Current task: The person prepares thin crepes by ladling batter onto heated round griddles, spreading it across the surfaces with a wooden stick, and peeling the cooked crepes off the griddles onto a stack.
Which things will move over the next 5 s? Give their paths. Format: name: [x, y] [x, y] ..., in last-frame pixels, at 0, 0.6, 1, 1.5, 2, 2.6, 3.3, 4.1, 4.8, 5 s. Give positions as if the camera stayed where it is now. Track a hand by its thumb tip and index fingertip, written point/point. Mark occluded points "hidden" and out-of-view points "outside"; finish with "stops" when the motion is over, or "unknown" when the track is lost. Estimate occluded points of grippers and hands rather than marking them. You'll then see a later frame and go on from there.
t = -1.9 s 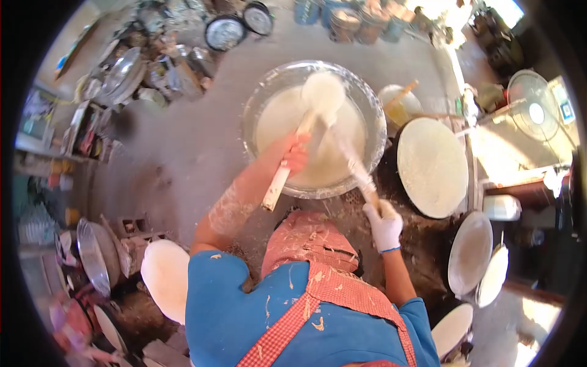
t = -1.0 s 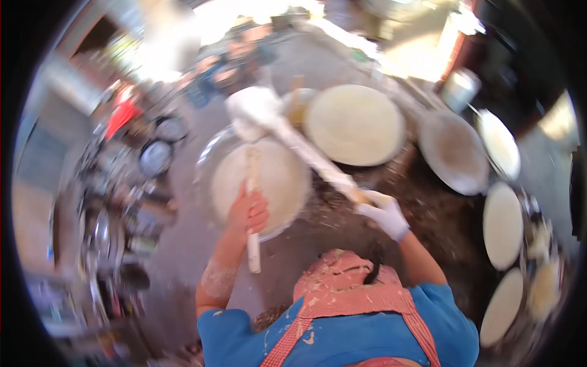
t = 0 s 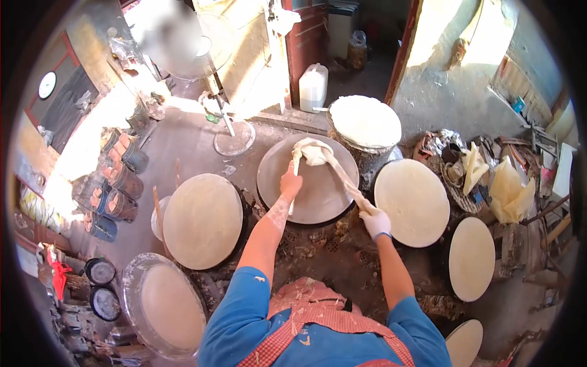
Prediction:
metal ladle with white handle: [296, 165] [266, 179] [254, 232] [134, 227] [204, 157] [242, 246] [250, 277] [237, 288] [227, 313] [227, 313]
wooden spreading stick: [347, 181] [315, 167] [302, 171] [339, 168] [319, 164] [316, 179] [297, 169] [372, 220] [314, 218] [324, 212]
left hand: [297, 177]/[292, 159] [263, 194]/[260, 172] [252, 253]/[249, 231] [197, 240]/[179, 198] [294, 205]/[233, 124] [256, 263]/[240, 248] [264, 290]/[254, 282] [241, 302]/[237, 287] [228, 330]/[231, 312] [223, 327]/[227, 309]
right hand: [362, 214]/[365, 201] [327, 186]/[329, 182] [319, 194]/[321, 189] [350, 185]/[347, 182] [345, 174]/[340, 174] [352, 179]/[345, 180] [335, 166]/[329, 167] [406, 240]/[400, 234] [318, 252]/[324, 247] [333, 245]/[337, 241]

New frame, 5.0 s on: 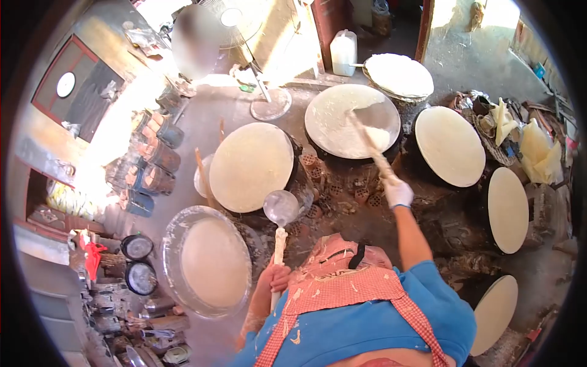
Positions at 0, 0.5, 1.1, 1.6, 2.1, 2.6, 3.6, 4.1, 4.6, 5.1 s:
metal ladle with white handle: [279, 246] [308, 228] [320, 214] [300, 212] [308, 179] [338, 142] [368, 209] [381, 196] [377, 205] [439, 250]
wooden spreading stick: [371, 147] [392, 127] [387, 111] [367, 138] [384, 135] [382, 149] [456, 149] [461, 151] [439, 262] [441, 353]
left hand: [275, 261]/[279, 243] [306, 250]/[309, 235] [324, 232]/[323, 222] [297, 224]/[294, 226] [307, 185]/[301, 193] [346, 143]/[339, 143] [367, 214]/[372, 208] [380, 204]/[385, 199] [370, 210]/[378, 208] [432, 250]/[437, 255]
right hand: [382, 179]/[384, 176] [400, 158]/[402, 156] [387, 136]/[386, 131] [382, 166]/[382, 161] [403, 156]/[403, 149] [397, 177]/[402, 172] [460, 194]/[461, 193] [466, 182]/[462, 195] [438, 299]/[436, 306] outside

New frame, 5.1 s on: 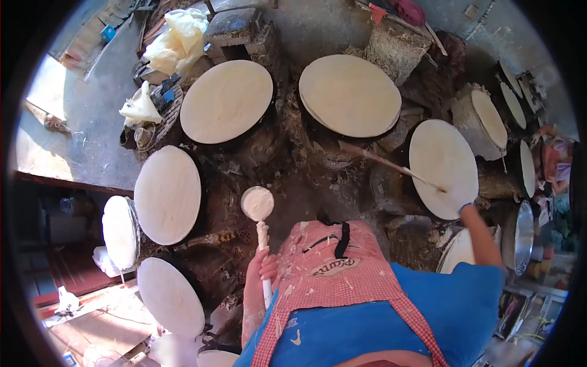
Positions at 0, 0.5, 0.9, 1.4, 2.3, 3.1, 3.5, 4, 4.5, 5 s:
metal ladle with white handle: [262, 240] [270, 195] [262, 175] [300, 184] [376, 243] [338, 259] [348, 227] [393, 246] [390, 243] [342, 298]
wooden spreading stick: [394, 166] [289, 112] [333, 20] [535, 148] [467, 280] [426, 165] [529, 117] [505, 304] [480, 299] [359, 156]
thin round crepe: [349, 95] [350, 89] [359, 67] [477, 115] [472, 262] [472, 262] [472, 262] [472, 262] hidden hidden
thin round crepe: [443, 167] [443, 167] [443, 167] [443, 167] [443, 167] [454, 166] [495, 133] [489, 254] [464, 268] [464, 268]
left hand: [263, 251]/[269, 240] [272, 204]/[276, 195] [264, 184]/[269, 176] [296, 200]/[301, 194] [372, 251]/[379, 244] [338, 266]/[340, 255] [347, 241]/[352, 232] [383, 255]/[388, 252] [386, 256]/[389, 244] [351, 299]/[341, 292]
right hand: [436, 193]/[440, 189] [332, 123]/[337, 118] [380, 63]/[382, 65] [503, 149]/[502, 154] [458, 283]/[457, 286] [467, 193]/[466, 190] [524, 164]/[524, 161] [484, 294]/[482, 298] [456, 301]/[451, 309] [398, 192]/[396, 187]

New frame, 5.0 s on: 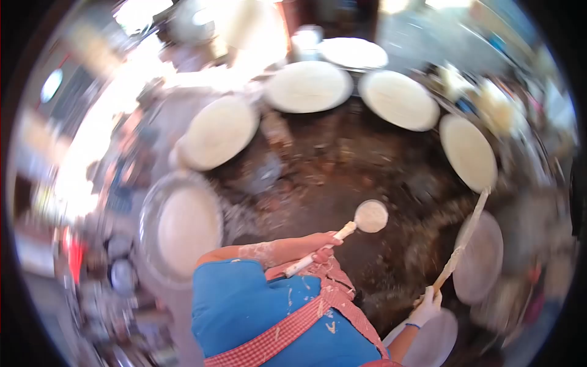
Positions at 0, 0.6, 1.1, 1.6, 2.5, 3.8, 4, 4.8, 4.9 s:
metal ladle with white handle: [339, 236] [187, 250] [171, 249] [56, 204] [397, 188] [497, 201] [495, 190] [565, 152] [569, 163]
wooden spreading stick: [460, 246] [200, 208] [201, 233] [104, 137] [404, 243] [484, 270] [486, 269] [488, 259] [487, 253]
left hand: [340, 244]/[345, 235] [191, 258]/[188, 250] [170, 246]/[174, 247] [65, 211]/[61, 198] [397, 187]/[398, 190] [491, 206]/[496, 205] [487, 191]/[493, 195] unknown
right hand: [429, 287]/[432, 286] [219, 204]/[225, 199] [217, 235]/[228, 230] [141, 161]/[144, 151] [393, 294]/[396, 296] [471, 276]/[473, 280] [469, 270]/[469, 272] [474, 276]/[472, 274] [474, 276]/[471, 273]

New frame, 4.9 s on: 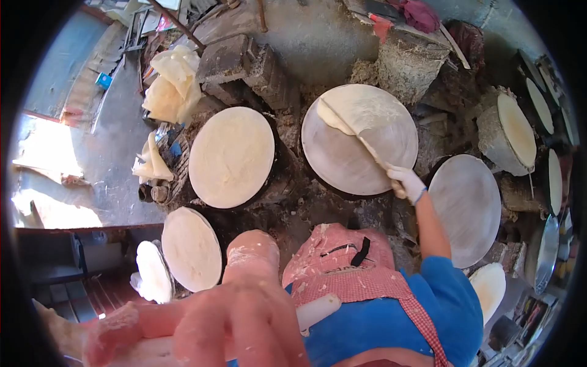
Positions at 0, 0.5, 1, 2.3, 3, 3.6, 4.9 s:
metal ladle with white handle: [151, 353] outside [126, 291] [279, 253] [261, 277] [281, 273] [270, 262]
wooden spreading stick: [360, 140] [384, 130] [371, 105] [384, 180] [384, 197] [344, 196] [373, 171]
right hand: [393, 169]/[387, 165] [409, 149]/[405, 152] [402, 132]/[397, 130] [448, 193]/[446, 192] [381, 240]/[389, 233] [363, 231]/[369, 228] [372, 207]/[374, 199]

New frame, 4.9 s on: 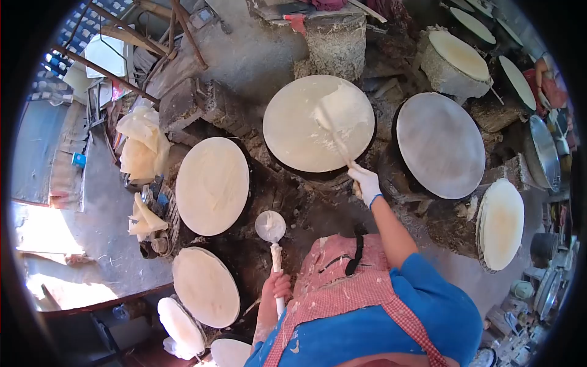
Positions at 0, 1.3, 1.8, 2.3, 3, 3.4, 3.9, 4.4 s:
metal ladle with white handle: [276, 261] [292, 189] [276, 278] outside [435, 353] outside outside outside
wooden spreading stick: [338, 142] [338, 164] [285, 211] outside outside outside outside outside
left hand: [279, 271]/[274, 281] [301, 192]/[297, 190] [283, 276]/[276, 274] outside [434, 353]/[435, 351] outside outside outside
right hand: [351, 173]/[351, 168] [368, 203]/[372, 189] [328, 225]/[329, 217] [332, 338]/[330, 335] outside outside outside [404, 362]/[397, 356]

